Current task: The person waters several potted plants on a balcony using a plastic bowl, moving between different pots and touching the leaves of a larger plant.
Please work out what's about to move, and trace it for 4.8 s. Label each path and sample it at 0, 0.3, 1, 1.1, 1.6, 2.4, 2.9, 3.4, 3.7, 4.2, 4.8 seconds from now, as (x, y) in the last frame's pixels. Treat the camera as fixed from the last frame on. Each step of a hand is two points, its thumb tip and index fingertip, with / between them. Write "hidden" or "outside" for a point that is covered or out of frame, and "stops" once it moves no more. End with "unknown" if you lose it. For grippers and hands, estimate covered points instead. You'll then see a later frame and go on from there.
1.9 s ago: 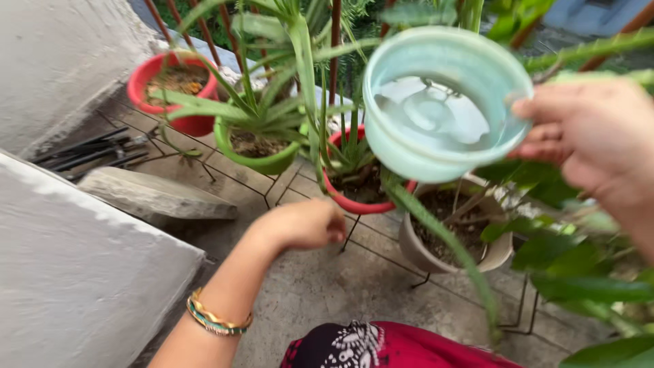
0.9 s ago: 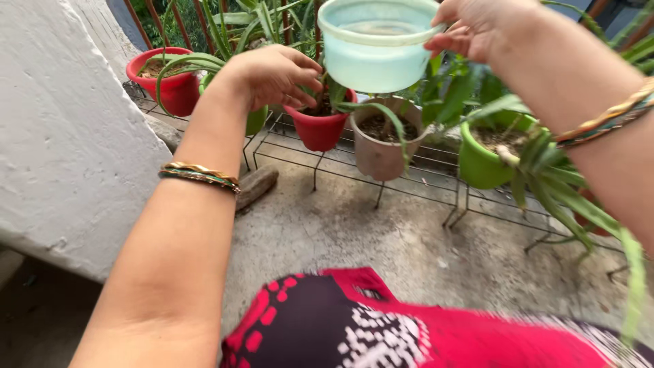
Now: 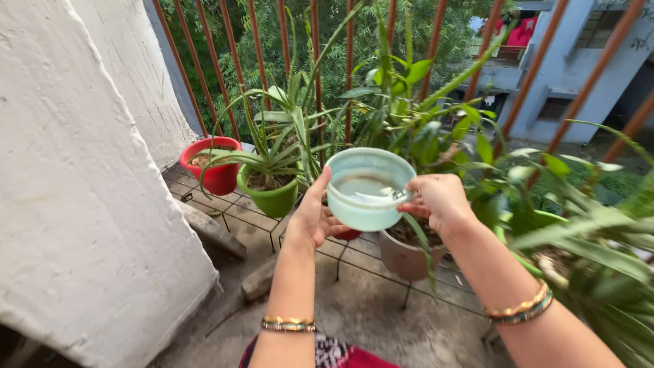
pale green plastic bowl: (369, 188) (355, 191) (338, 199) (335, 200) (324, 202) stops
left hand: (325, 168)/(338, 189) (325, 177)/(337, 192) (309, 187)/(316, 199) (305, 187)/(313, 200) (292, 189)/(299, 201) (288, 188)/(299, 207) (286, 186)/(298, 207) (291, 189)/(299, 203) (292, 190)/(297, 203) (296, 190)/(299, 199) (299, 190)/(303, 199)
right hand: (411, 184)/(406, 186) (394, 185)/(392, 187) (383, 192)/(373, 195) (379, 198)/(376, 193) (329, 225)/(370, 190) (324, 225)/(365, 195) (322, 224)/(361, 198) stops

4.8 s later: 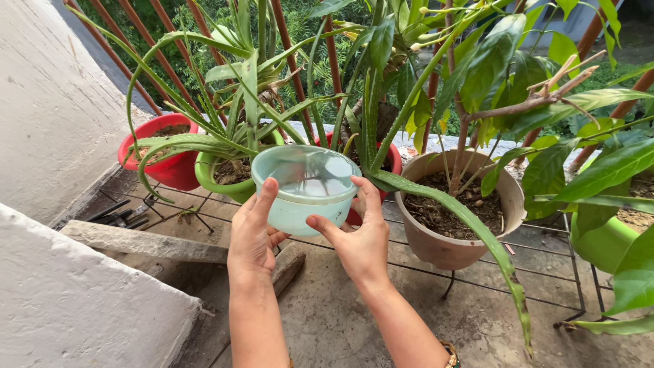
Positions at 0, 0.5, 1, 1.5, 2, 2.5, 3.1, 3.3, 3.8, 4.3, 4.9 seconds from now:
left hand: (268, 181)/(281, 184) (271, 178)/(283, 182) (272, 176)/(283, 179) (272, 175)/(284, 179) (274, 176)/(283, 181) (275, 177)/(287, 180) (274, 178)/(286, 183) (275, 176)/(287, 183) (277, 175)/(287, 183) (279, 173)/(291, 180) (281, 170)/(293, 179)
right hand: (307, 217)/(351, 177) (309, 217)/(353, 176) (309, 215)/(353, 172) (309, 215)/(352, 174) (310, 214)/(353, 174) (314, 215)/(358, 163) (329, 203)/(360, 160) (331, 201)/(359, 160) (331, 201)/(358, 164) (334, 206)/(359, 164) (335, 202)/(365, 159)

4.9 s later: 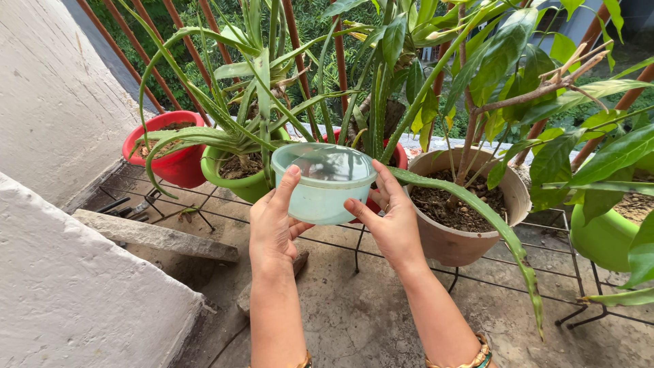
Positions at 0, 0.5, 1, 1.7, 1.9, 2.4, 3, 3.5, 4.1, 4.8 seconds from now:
left hand: (291, 169)/(301, 179) (285, 169)/(296, 179) (281, 166)/(294, 180) (279, 166)/(294, 179) (279, 166)/(294, 178) (278, 165)/(294, 176) (276, 165)/(291, 177) (275, 166)/(290, 177) (276, 167)/(288, 176) (280, 168)/(290, 177)
right hand: (345, 201)/(373, 159) (342, 202)/(376, 156) (338, 201)/(366, 158) (337, 199)/(366, 157) (337, 199)/(366, 157) (335, 198)/(364, 156) (335, 198)/(363, 156) (335, 199)/(361, 160) (336, 205)/(379, 171) (342, 219)/(361, 199)

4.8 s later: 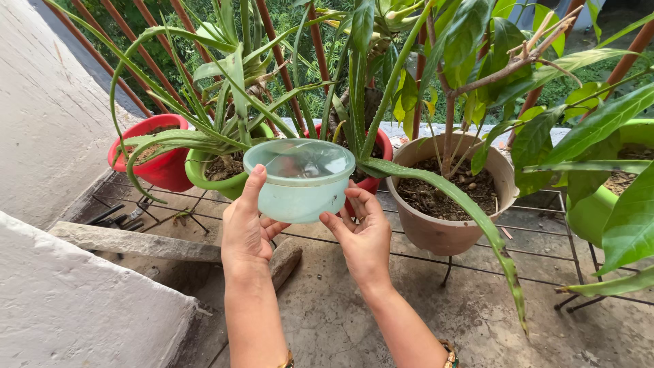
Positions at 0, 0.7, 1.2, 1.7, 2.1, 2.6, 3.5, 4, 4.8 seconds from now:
pale green plastic bowl: (299, 180) (301, 179) (337, 177) (396, 166) (407, 169) (408, 172) (424, 172) (433, 170) (433, 170)
left hand: (257, 169)/(271, 177) (259, 169)/(274, 176) (291, 168)/(303, 170) (352, 149)/(358, 158) (367, 149)/(369, 160) (366, 150)/(370, 162) (388, 148)/(386, 157) (400, 147)/(398, 159) (403, 148)/(397, 159)
right hand: (323, 215)/(342, 194) (323, 214)/(350, 183) (355, 216)/(390, 173) (414, 212)/(460, 162) (422, 217)/(468, 169) (421, 219)/(468, 172) (436, 217)/(482, 173) (445, 215)/(488, 175) (447, 217)/(490, 177)

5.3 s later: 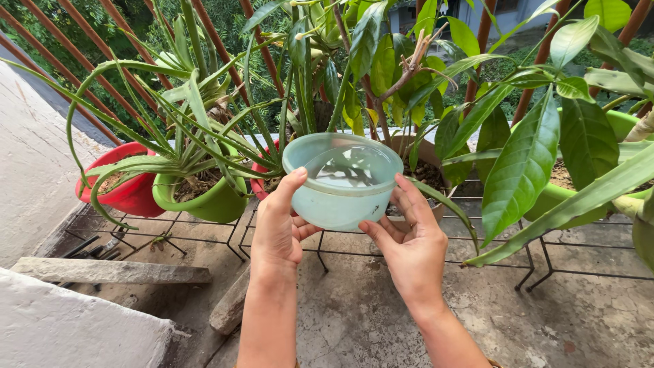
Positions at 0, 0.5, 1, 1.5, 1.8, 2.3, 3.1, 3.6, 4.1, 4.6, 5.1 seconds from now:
pale green plastic bowl: (342, 181) (308, 175) (232, 186) (203, 197) (183, 208) (95, 246) (93, 218) (91, 209) (89, 204) (94, 201) (95, 201)
left hand: (298, 171)/(310, 170) (253, 178)/(274, 173) (171, 191)/(204, 184) (143, 207)/(180, 196) (123, 222)/(164, 209) (30, 269)/(85, 253) (85, 257)/(71, 244) (91, 248)/(65, 234) (95, 246)/(63, 231) (101, 245)/(66, 230) (102, 245)/(69, 230)
right hand: (368, 221)/(396, 174) (325, 239)/(364, 175) (257, 247)/(287, 180) (226, 243)/(259, 168) (198, 258)/(233, 165) (114, 282)/(128, 211) (105, 237)/(131, 186) (106, 218)/(131, 171) (101, 209)/(133, 166) (106, 206)/(138, 170) (108, 206)/(139, 168)

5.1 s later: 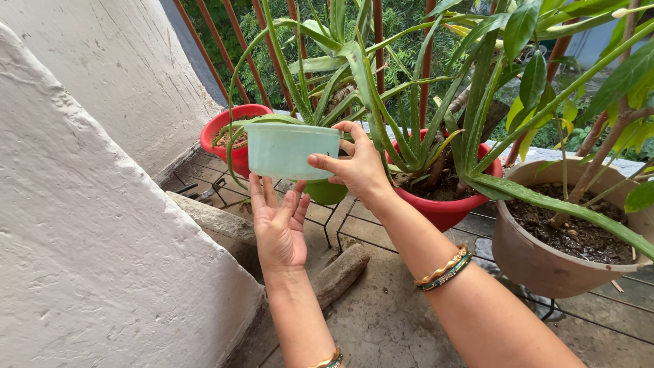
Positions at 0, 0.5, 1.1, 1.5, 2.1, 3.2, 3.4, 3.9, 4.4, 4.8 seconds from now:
pale green plastic bowl: (292, 151) (294, 151) (293, 155) (287, 169) (265, 167) (278, 194) (282, 201) (332, 196) (370, 208) (369, 211)
left hand: (293, 194)/(254, 172) (293, 194)/(255, 172) (288, 197)/(255, 175) (262, 201)/(254, 186) (228, 202)/(243, 200) (249, 216)/(271, 218) (261, 224)/(276, 221) (306, 213)/(320, 211) (348, 213)/(352, 213) (345, 203)/(352, 211)
right hand: (310, 159)/(332, 131) (313, 158)/(334, 129) (312, 162)/(333, 134) (302, 185)/(324, 148) (283, 201)/(299, 163) (342, 250)/(362, 191) (395, 251)/(404, 209) (453, 286)/(472, 240) (409, 254)/(434, 190) (391, 236)/(410, 195)

